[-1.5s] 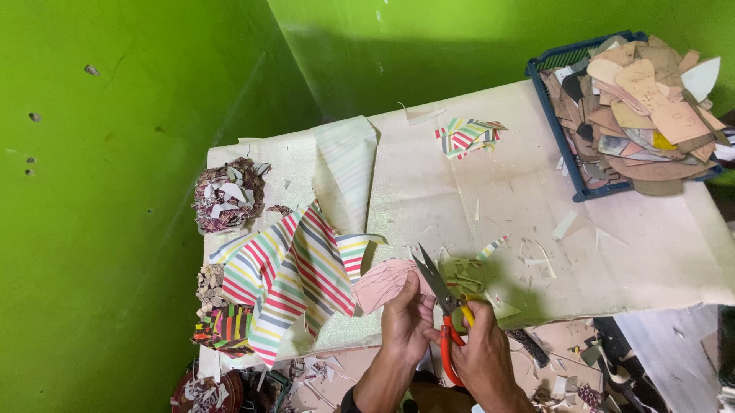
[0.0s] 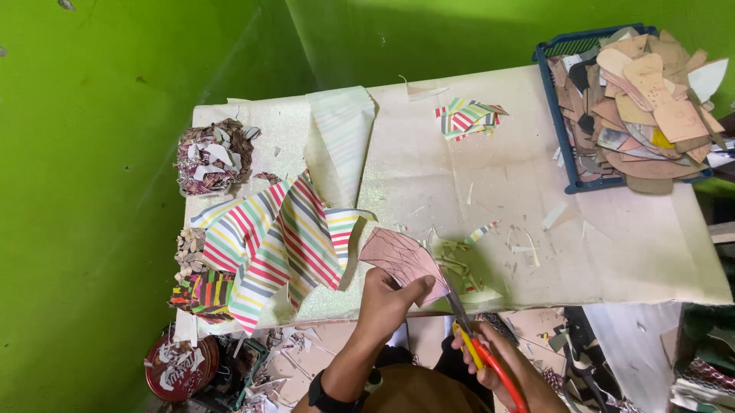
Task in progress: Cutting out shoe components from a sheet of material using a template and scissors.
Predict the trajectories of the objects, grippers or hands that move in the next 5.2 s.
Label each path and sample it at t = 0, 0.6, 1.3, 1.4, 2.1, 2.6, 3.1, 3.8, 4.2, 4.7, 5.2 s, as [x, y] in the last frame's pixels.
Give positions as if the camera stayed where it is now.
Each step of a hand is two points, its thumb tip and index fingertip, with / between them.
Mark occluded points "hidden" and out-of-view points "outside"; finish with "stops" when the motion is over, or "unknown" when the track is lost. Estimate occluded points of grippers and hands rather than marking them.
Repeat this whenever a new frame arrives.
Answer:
pink template with fabric piece: [404, 262] [406, 273] [405, 276] [404, 276] [399, 278] [403, 279] [403, 276] [408, 276] stops
left hand: [430, 280]/[426, 288] [430, 289]/[426, 302] [429, 292]/[427, 301] [429, 292]/[426, 301] [425, 294]/[424, 298] [428, 296]/[427, 303] [427, 295]/[426, 302] [431, 295]/[431, 297] [432, 295]/[427, 304] [431, 291]/[429, 298] [435, 291]/[431, 298]
right hand: [491, 331]/[461, 336] [471, 369]/[458, 337] [466, 373]/[462, 359] [469, 379]/[466, 361] [452, 380]/[467, 363] [451, 377]/[464, 360] [467, 375]/[456, 344] [467, 369]/[453, 338] [463, 366]/[463, 346] [460, 362]/[456, 329] [467, 360]/[462, 337]

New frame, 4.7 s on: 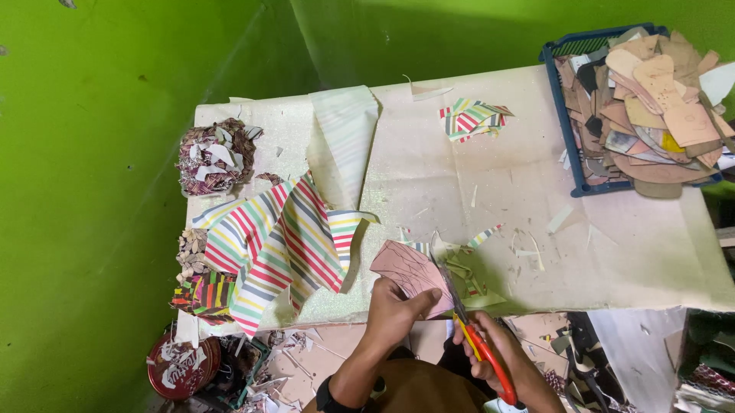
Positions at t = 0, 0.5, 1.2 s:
scissors with red and yellow handles: [463, 317] [465, 317] [508, 267]
pink template with fabric piece: [412, 273] [415, 271] [426, 263]
left hand: [435, 291]/[433, 298] [439, 291]/[435, 298] [451, 280]/[448, 286]
right hand: [464, 363]/[459, 329] [471, 361]/[465, 336] [505, 284]/[521, 272]

